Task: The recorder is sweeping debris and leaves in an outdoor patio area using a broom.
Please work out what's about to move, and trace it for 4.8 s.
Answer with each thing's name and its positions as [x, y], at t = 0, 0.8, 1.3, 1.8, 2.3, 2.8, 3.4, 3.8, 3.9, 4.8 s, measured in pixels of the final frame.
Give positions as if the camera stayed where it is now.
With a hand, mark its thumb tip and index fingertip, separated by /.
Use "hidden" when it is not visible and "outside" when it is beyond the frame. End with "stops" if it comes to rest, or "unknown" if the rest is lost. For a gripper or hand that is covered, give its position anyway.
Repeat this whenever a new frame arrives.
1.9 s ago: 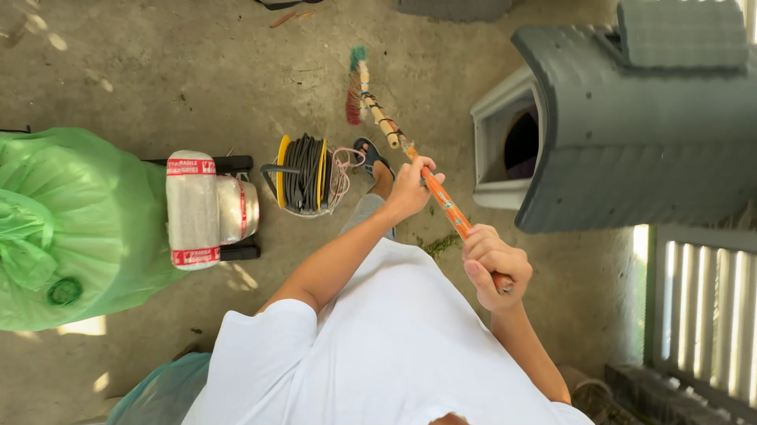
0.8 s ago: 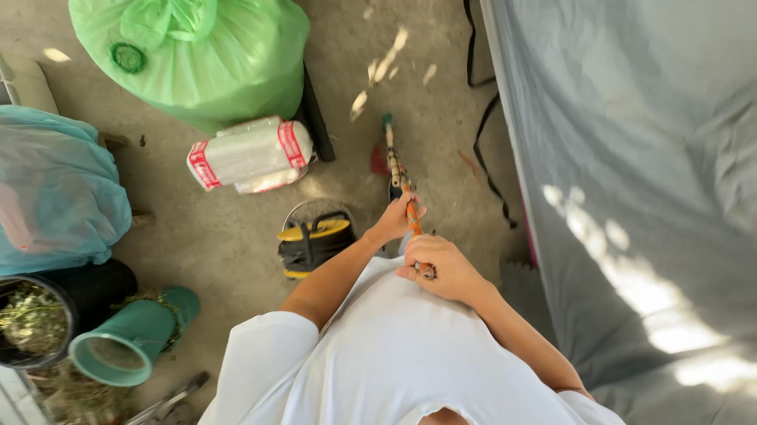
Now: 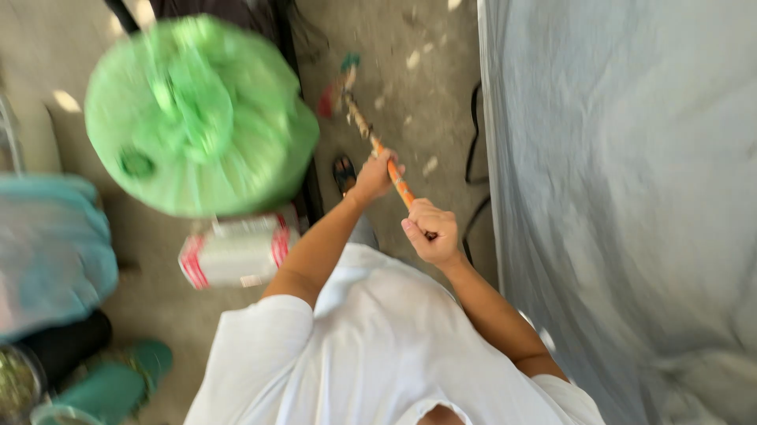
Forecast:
orange-handled broom with red and green bristles: [378, 146] outside outside outside outside outside outside outside outside outside
left hand: [403, 173]/[395, 165] outside outside outside outside outside outside outside outside outside
right hand: [404, 220]/[425, 236] outside outside outside outside outside outside outside outside outside

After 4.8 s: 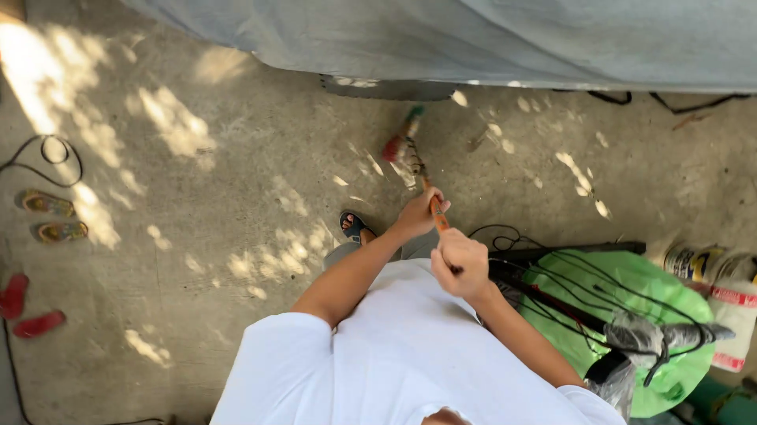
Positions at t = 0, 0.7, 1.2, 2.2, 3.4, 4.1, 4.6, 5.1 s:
orange-handled broom with red and green bristles: [427, 185] [503, 192] [411, 216] [512, 188] [427, 245] [496, 209] [549, 219] [605, 232]
left hand: [451, 208]/[442, 204] [511, 219]/[499, 215] [425, 229]/[415, 222] [511, 215]/[498, 207] [404, 234]/[401, 239] [478, 203]/[464, 206] [511, 213]/[504, 206] [587, 226]/[565, 225]
right hand: [433, 248]/[453, 266] [533, 258]/[552, 279] [452, 241]/[465, 246] [540, 221]/[549, 237] [457, 222]/[441, 231] [536, 174]/[525, 182] [615, 152]/[600, 161] [660, 180]/[644, 193]

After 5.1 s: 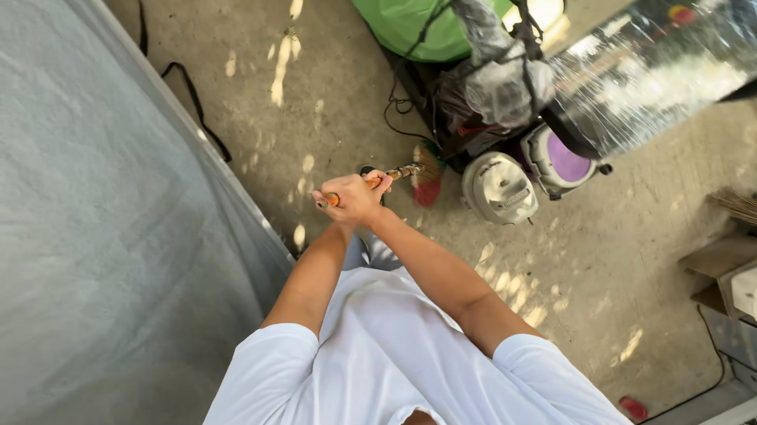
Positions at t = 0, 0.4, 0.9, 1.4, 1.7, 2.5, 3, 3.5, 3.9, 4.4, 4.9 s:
orange-handled broom with red and green bristles: [388, 177] [325, 116] [341, 84] outside [320, 22] outside outside [325, 105] outside [252, 37] outside
left hand: [388, 188]/[391, 184] [331, 128]/[329, 128] [346, 113]/[342, 109] [289, 44]/[282, 46] [335, 72]/[328, 68] [317, 36]/[310, 33] [304, 43]/[298, 39] [307, 113]/[320, 128] [293, 22]/[285, 23] [265, 69]/[265, 71] [280, 16]/[274, 13]
right hand: [316, 197]/[337, 200] [264, 190]/[265, 182] [230, 102]/[236, 97] [151, 36]/[180, 53] [204, 0]/[220, 30] outside/[228, 3] outside/[215, 22] [252, 67]/[263, 84] outside outside outside

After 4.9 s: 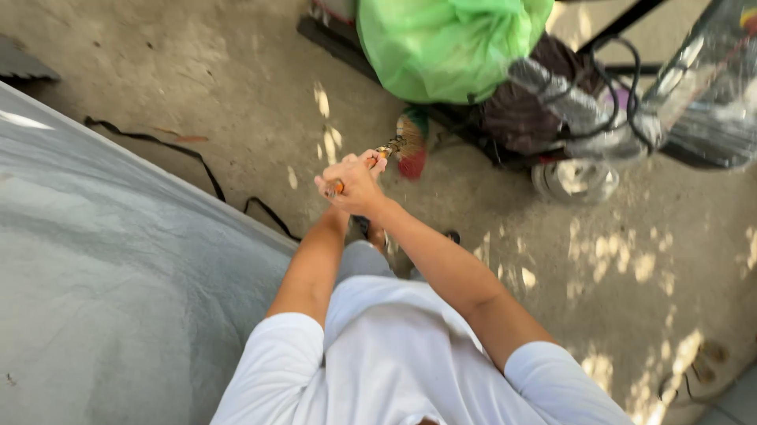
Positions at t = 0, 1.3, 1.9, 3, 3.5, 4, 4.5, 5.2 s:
orange-handled broom with red and green bristles: [381, 153] [361, 177] [472, 287] [527, 294] [543, 339] [481, 286] [395, 254] [365, 239]
left hand: [377, 160]/[369, 158] [384, 182]/[376, 186] [481, 219]/[471, 230] [510, 227]/[504, 230] [511, 278]/[511, 283] [468, 216]/[464, 225] [385, 209]/[389, 209] [366, 199]/[368, 206]
right hand: [315, 182]/[336, 189] [384, 271]/[405, 264] [645, 319]/[630, 297] [650, 324]/[657, 311] [617, 351]/[614, 334] [596, 309]/[600, 293] [451, 266]/[458, 259] [404, 236]/[415, 229]

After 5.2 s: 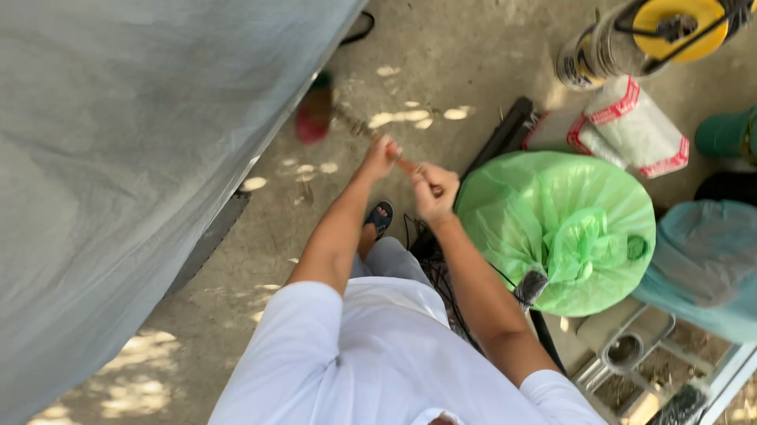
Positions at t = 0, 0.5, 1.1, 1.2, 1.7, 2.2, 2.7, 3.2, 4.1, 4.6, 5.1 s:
orange-handled broom with red and green bristles: [378, 139] [383, 184] [399, 173] [352, 196] [335, 223] [289, 306] [362, 176] [368, 150] [481, 170] [524, 112] [575, 35]
left hand: [399, 147]/[392, 149] [402, 198]/[398, 191] [417, 196]/[413, 191] [383, 215]/[376, 209] [358, 245]/[350, 236] [282, 311]/[285, 315] [360, 219]/[358, 210] [369, 186]/[365, 180] [455, 204]/[447, 196] [487, 150]/[485, 139] [515, 88]/[511, 77]
right hand: [417, 175]/[424, 187] [455, 226]/[457, 240] [417, 257]/[428, 273] [381, 281]/[398, 297] [268, 323]/[276, 349] [251, 296]/[249, 316] [324, 215]/[317, 230] [349, 151]/[342, 168] [488, 201]/[482, 232] [518, 93]/[521, 119] outside

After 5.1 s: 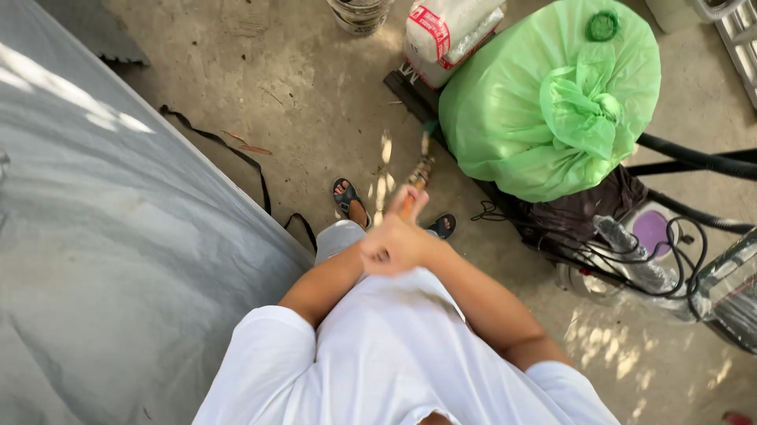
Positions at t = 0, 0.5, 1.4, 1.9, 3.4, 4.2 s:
orange-handled broom with red and green bristles: [415, 189] [366, 165] [349, 105] [326, 138] [371, 133] [395, 135]
left hand: [428, 202]/[418, 203] [380, 179]/[373, 184] [355, 117]/[350, 125] [337, 149]/[329, 156] [379, 152]/[371, 157] [395, 144]/[388, 148]
right hand: [366, 260]/[389, 253] [326, 276]/[343, 267] [271, 187]/[303, 188] [260, 237]/[272, 236] [303, 256]/[327, 255] [304, 214]/[318, 212]

